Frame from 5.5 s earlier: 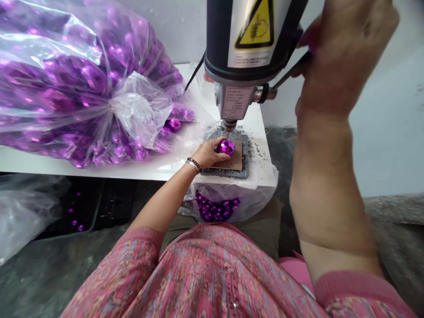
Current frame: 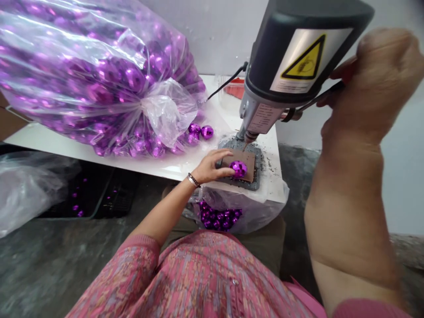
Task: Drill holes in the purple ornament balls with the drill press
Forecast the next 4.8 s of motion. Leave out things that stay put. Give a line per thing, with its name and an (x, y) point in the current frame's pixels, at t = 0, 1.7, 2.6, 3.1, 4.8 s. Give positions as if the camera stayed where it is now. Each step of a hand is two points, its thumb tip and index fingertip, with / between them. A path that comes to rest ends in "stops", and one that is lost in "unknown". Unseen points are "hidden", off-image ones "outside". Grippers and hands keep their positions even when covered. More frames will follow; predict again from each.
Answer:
drill press feed lever with red knob: (325, 95) hidden (300, 130) (319, 100) hidden
shiny purple ornament ball: (207, 133) (239, 158) (240, 157) (236, 162) hidden
shiny purple ornament ball: (193, 139) (193, 139) (193, 139) (193, 139) (232, 153)
left hand: (232, 169)/(233, 155) (238, 166)/(242, 149) (239, 166)/(242, 149) (235, 174)/(242, 156) (232, 160)/(232, 147)

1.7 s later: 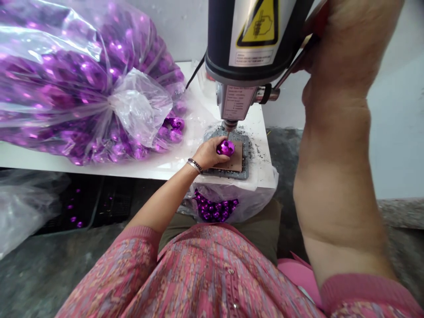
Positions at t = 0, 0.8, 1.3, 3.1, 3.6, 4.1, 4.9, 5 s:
drill press feed lever with red knob: hidden (278, 112) (294, 75) hidden hidden (295, 65) (278, 110) (277, 110)
shiny purple ornament ball: (176, 135) (176, 135) (176, 135) (217, 145) (225, 148) stops
left hand: (226, 158)/(229, 140) (227, 158)/(228, 139) (224, 166)/(228, 146) (219, 152)/(218, 139) (224, 157)/(227, 140) (229, 155)/(228, 139) stops

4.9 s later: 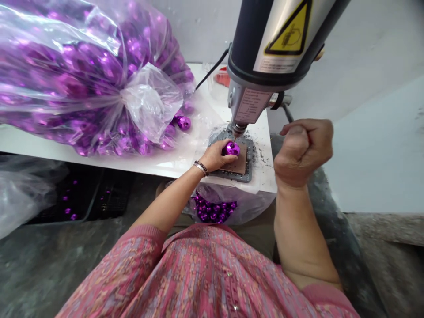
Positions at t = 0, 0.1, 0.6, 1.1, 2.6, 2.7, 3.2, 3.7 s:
drill press feed lever with red knob: (290, 117) (289, 116) (308, 87) (307, 89) (306, 95) (306, 96) (302, 101) (292, 117)
shiny purple ornament ball: (232, 149) (232, 150) (228, 160) hidden hidden hidden hidden hidden
shiny purple ornament ball: (184, 123) (184, 123) (184, 123) hidden (228, 147) (228, 148) (230, 149) (231, 150)
left hand: (235, 158)/(234, 143) (235, 157)/(234, 143) (228, 171)/(232, 152) unknown
right hand: (297, 127)/(282, 131) (291, 133)/(278, 135) (352, 24)/(336, 54) (359, 14)/(320, 65) (349, 43)/(330, 80) (348, 44)/(331, 80) (331, 67)/(324, 92) (300, 122)/(290, 128)

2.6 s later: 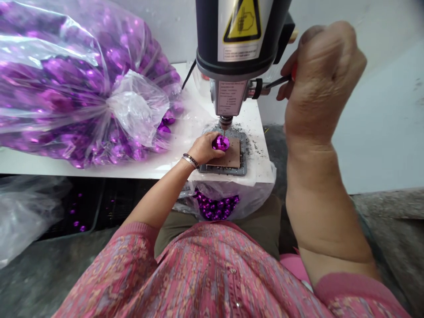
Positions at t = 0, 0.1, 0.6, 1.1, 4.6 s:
drill press feed lever with red knob: (281, 81) (282, 82) (277, 88) (272, 105) (284, 67)
right hand: (312, 23)/(301, 63) (312, 24)/(302, 63) (298, 49)/(297, 76) (279, 109)/(272, 117) outside/(315, 26)

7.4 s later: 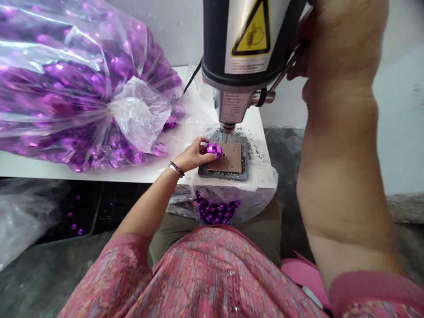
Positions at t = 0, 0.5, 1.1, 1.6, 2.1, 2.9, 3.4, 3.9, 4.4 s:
drill press feed lever with red knob: hidden hidden (283, 93) (276, 111) (272, 115) (289, 84) (285, 88) (281, 92) (282, 93)
shiny purple ornament ball: (214, 150) (221, 149) (226, 150) (226, 149) (226, 150) hidden hidden hidden hidden
left hand: (216, 156)/(212, 143) (222, 156)/(221, 148) (229, 159)/(228, 147) (228, 158)/(228, 145) (229, 159)/(230, 146) (174, 141)/(179, 140) unknown

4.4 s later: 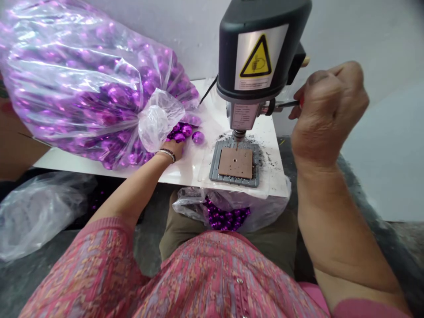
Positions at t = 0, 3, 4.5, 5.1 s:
drill press feed lever with red knob: (290, 103) (303, 76) (305, 68) (296, 81)
shiny purple ornament ball: (187, 131) (187, 131) hidden (226, 153)
left hand: (187, 151)/(189, 137) (206, 151)/(201, 137) unknown
right hand: (325, 74)/(310, 95) (331, 1)/(308, 35) (330, 0)/(309, 37) outside/(316, 38)

